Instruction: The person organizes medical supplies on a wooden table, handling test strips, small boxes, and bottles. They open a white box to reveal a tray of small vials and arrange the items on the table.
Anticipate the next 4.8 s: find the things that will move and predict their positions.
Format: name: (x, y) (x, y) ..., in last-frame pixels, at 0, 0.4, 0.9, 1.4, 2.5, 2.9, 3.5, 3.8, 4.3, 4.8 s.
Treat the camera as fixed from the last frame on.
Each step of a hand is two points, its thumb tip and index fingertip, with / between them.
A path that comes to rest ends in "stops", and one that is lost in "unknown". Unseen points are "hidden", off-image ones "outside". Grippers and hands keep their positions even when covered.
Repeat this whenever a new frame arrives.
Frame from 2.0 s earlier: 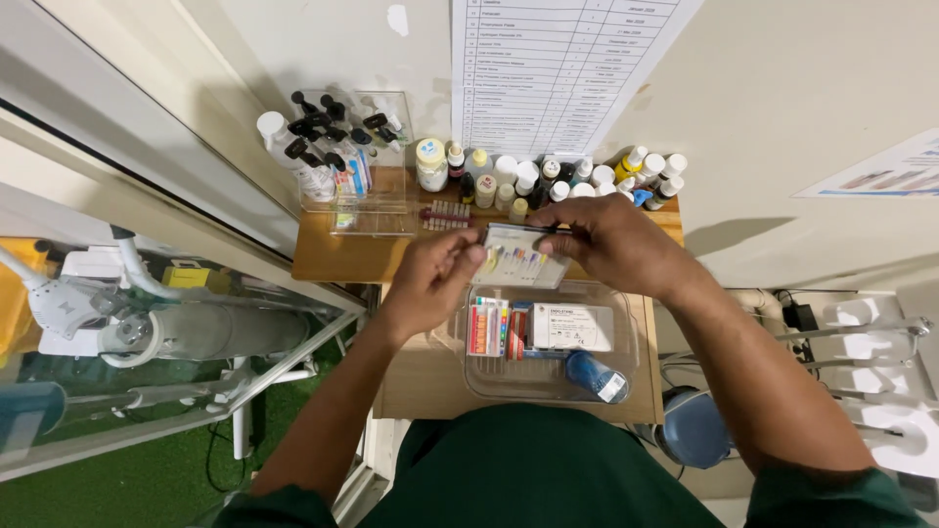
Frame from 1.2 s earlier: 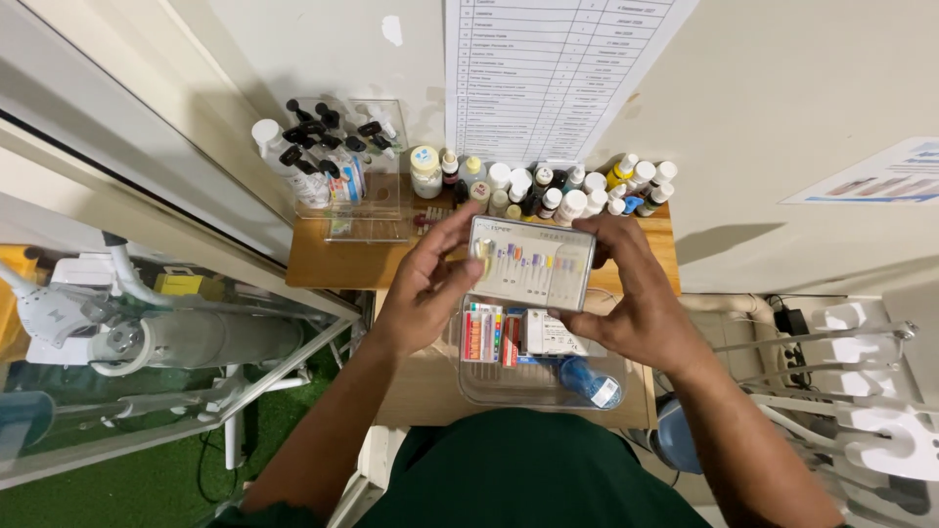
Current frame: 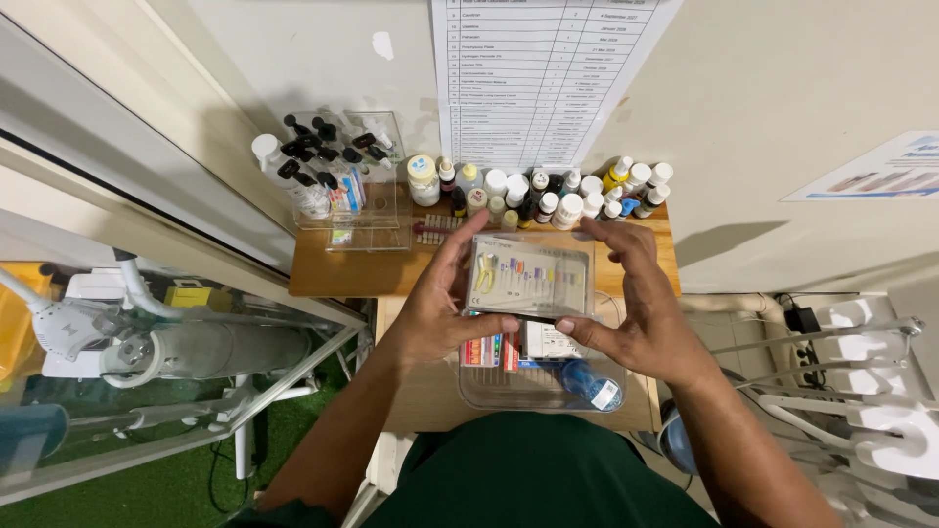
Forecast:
clear plastic case lid: (530, 276) (523, 251) (587, 247) (576, 266) hidden hidden hidden hidden hidden (577, 269)
folded illustrated instruction card: (530, 277) (540, 295) (451, 268) (490, 261) (551, 271) (593, 238) (644, 222) (606, 248) (567, 255) (659, 238)
black tray of colored dental files: (530, 279) (546, 300) (451, 270) (490, 262) (549, 273) (544, 273) (534, 274) (529, 281) (534, 284) (533, 272)
left hand: (514, 328)/(486, 214) (526, 334)/(492, 214) (445, 314)/(419, 223) (477, 306)/(452, 206) (533, 320)/(516, 220) (527, 319)/(511, 220) (518, 317)/(502, 216) (497, 305)/(503, 216) (506, 270)/(516, 249) (503, 291)/(508, 249)
right hand: (558, 329)/(588, 226) (549, 291)/(561, 219) (615, 276)/(625, 238) (604, 297)/(604, 257) (576, 322)/(594, 230) (631, 287)/(630, 225) (670, 275)/(680, 228) (622, 297)/(643, 254) (562, 304)/(603, 277) (648, 294)/(704, 247)

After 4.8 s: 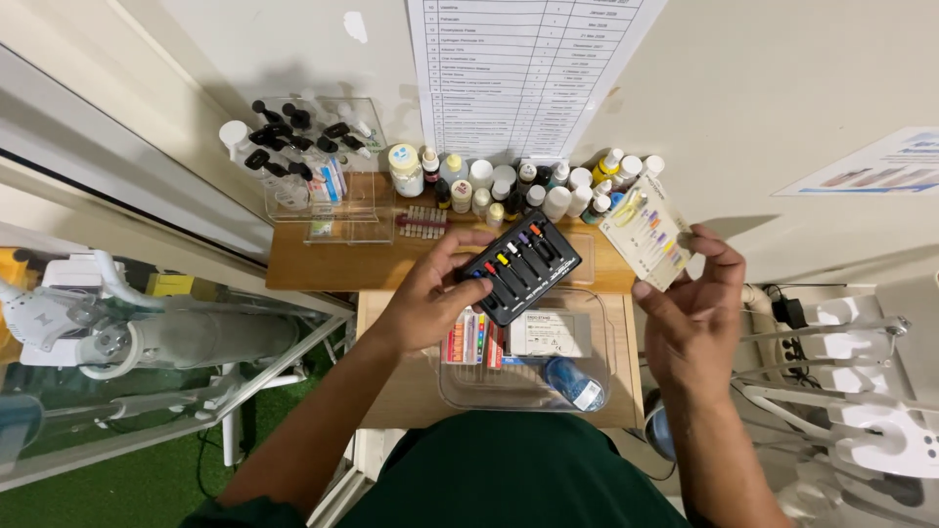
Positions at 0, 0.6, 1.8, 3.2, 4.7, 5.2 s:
folded illustrated instruction card: (650, 233) (559, 267) (540, 271) (508, 254) (541, 247) (589, 245)
black tray of colored dental files: (519, 267) (521, 291) (510, 299) (529, 302) (511, 288) (527, 276)
left hand: (489, 287)/(493, 243) (484, 252)/(501, 250) (498, 286)/(513, 266) (501, 271)/(517, 272) (502, 267)/(512, 252) (504, 307)/(499, 220)
right hand: (637, 291)/(697, 243) (580, 313)/(614, 242) (538, 319)/(597, 224) (606, 246)/(619, 232) (613, 240)/(597, 216) (634, 243)/(633, 207)

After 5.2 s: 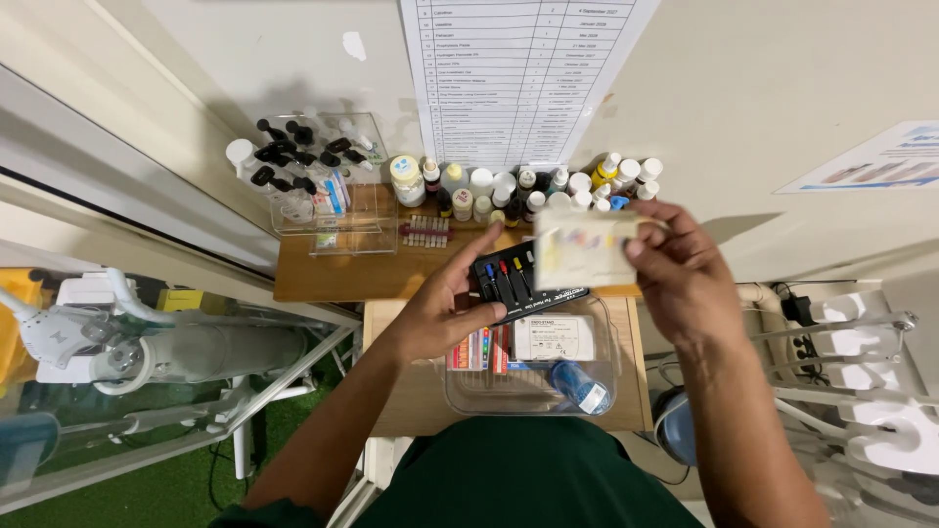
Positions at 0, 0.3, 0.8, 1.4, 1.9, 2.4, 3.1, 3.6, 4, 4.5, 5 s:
folded illustrated instruction card: (585, 249) (549, 275) (521, 267) (458, 240) (518, 273) (533, 274) (533, 274) (533, 261) (538, 262) (528, 262) (543, 263)
black tray of colored dental files: (525, 282) (533, 285) (516, 271) (457, 244) (516, 276) (533, 276) (533, 275) (533, 261) (538, 262) (528, 262) (543, 263)
left hand: (503, 312)/(497, 227) (508, 326)/(511, 244) (488, 283)/(494, 235) (420, 249)/(430, 220) (474, 265)/(495, 242) (474, 257)/(506, 232) (474, 251)/(510, 229) (500, 283)/(499, 222) (510, 287)/(508, 251) (506, 276)/(501, 246) (536, 313)/(533, 291)
right hand: (630, 246)/(627, 212) (590, 262)/(589, 224) (584, 251)/(580, 216) (574, 285)/(567, 246) (568, 323)/(544, 252) (568, 321)/(542, 250) (569, 321)/(539, 253) (568, 271)/(578, 211) (570, 264)/(562, 258) (556, 269)/(550, 250) (555, 225)/(561, 199)

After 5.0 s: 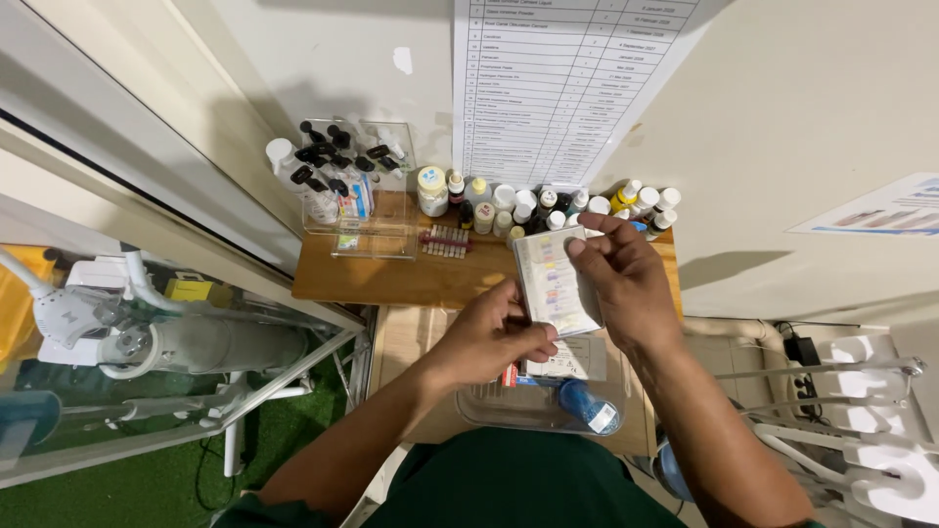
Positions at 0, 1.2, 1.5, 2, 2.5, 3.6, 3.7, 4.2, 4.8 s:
clear plastic case lid: (559, 282) (446, 295) (374, 269) (297, 277) (321, 290) (313, 258) (313, 258) (317, 254) (312, 250)
folded illustrated instruction card: (559, 282) (446, 295) (374, 269) (297, 277) (321, 290) (313, 258) (313, 258) (317, 254) (312, 250)
black tray of colored dental files: (559, 282) (446, 295) (374, 269) (297, 277) (321, 290) (313, 258) (313, 258) (317, 254) (312, 250)
left hand: (548, 330)/(546, 307) (424, 304)/(428, 305) (358, 287)/(359, 283) (282, 295)/(282, 292) (339, 305)/(337, 298) (292, 275)/(284, 253) (293, 274)/(286, 252) (297, 270)/(289, 248) (293, 264)/(284, 241)
right hand: (575, 245)/(581, 220) (514, 290)/(512, 270) (525, 285)/(520, 273) (548, 278)/(544, 272) (552, 276)/(547, 270) (565, 278)/(562, 272) (565, 278)/(561, 272) (557, 281)/(554, 274) (661, 241)/(685, 227)

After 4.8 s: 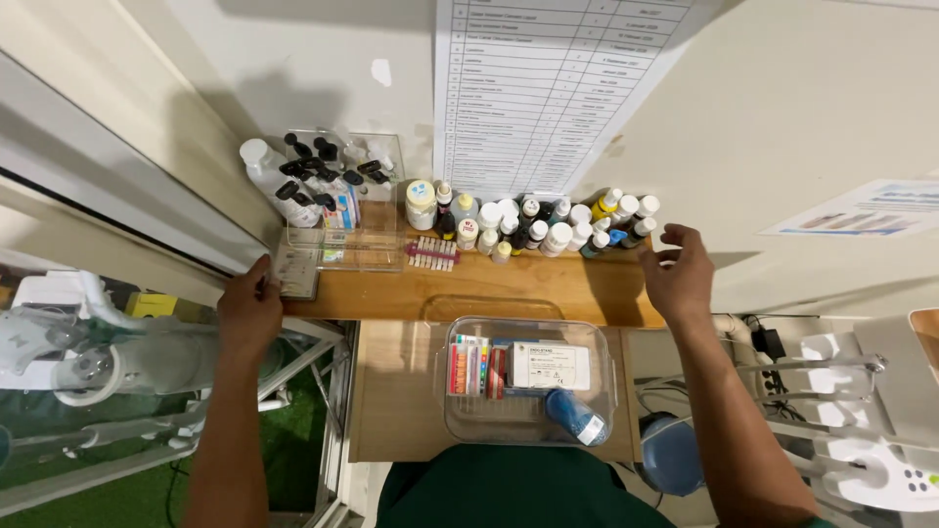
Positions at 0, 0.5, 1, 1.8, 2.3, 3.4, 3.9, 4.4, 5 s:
small white bottle with green label: (508, 210) (508, 210) (508, 210) (499, 206) (493, 203) (536, 247) (556, 269) (547, 270) (547, 270)
left hand: (276, 279)/(266, 256) (276, 279)/(267, 255) (282, 280)/(274, 257) (315, 277)/(289, 252) (332, 288)/(306, 262) (443, 272)/(444, 244) (462, 218)/(463, 189) (479, 200)/(482, 187) (462, 231)/(464, 230)
right hand: (647, 245)/(669, 231) (593, 257)/(649, 217) (594, 251)/(646, 213) (499, 234)/(483, 206) (497, 214)/(498, 187) (553, 267)/(558, 236) (561, 279)/(560, 250) (542, 245)/(546, 231) (504, 228)/(505, 215)

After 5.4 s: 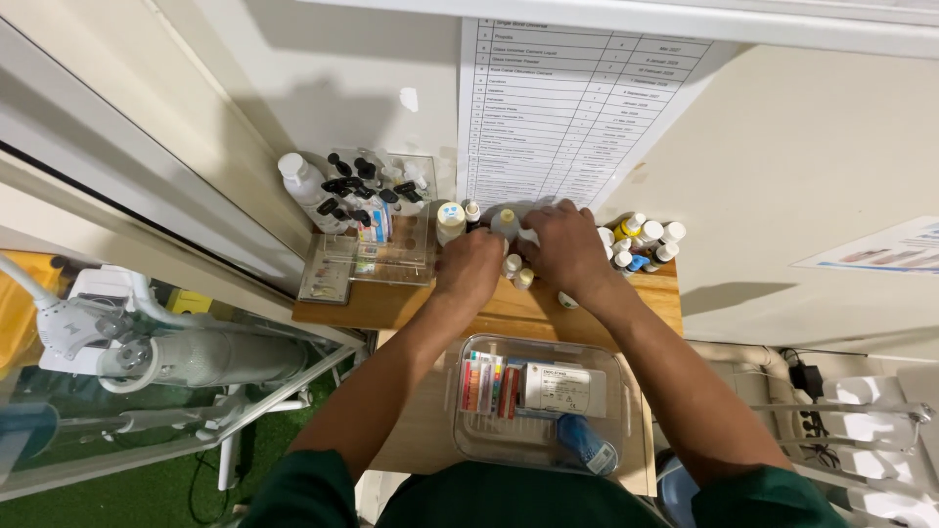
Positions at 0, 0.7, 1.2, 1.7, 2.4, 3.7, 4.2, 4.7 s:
left hand: (492, 253)/(494, 250) (447, 306)/(447, 304) (369, 302)/(301, 268) (366, 298)/(320, 270) (386, 294)/(345, 258) (437, 312)/(428, 305) (508, 280)/(510, 263) (513, 278)/(515, 262)
right hand: (521, 247)/(528, 231) (507, 258)/(514, 237) (484, 275)/(446, 265) (460, 273)/(448, 267) (538, 245)/(538, 234) (522, 257)/(514, 244) (550, 239)/(545, 234) (549, 253)/(536, 239)

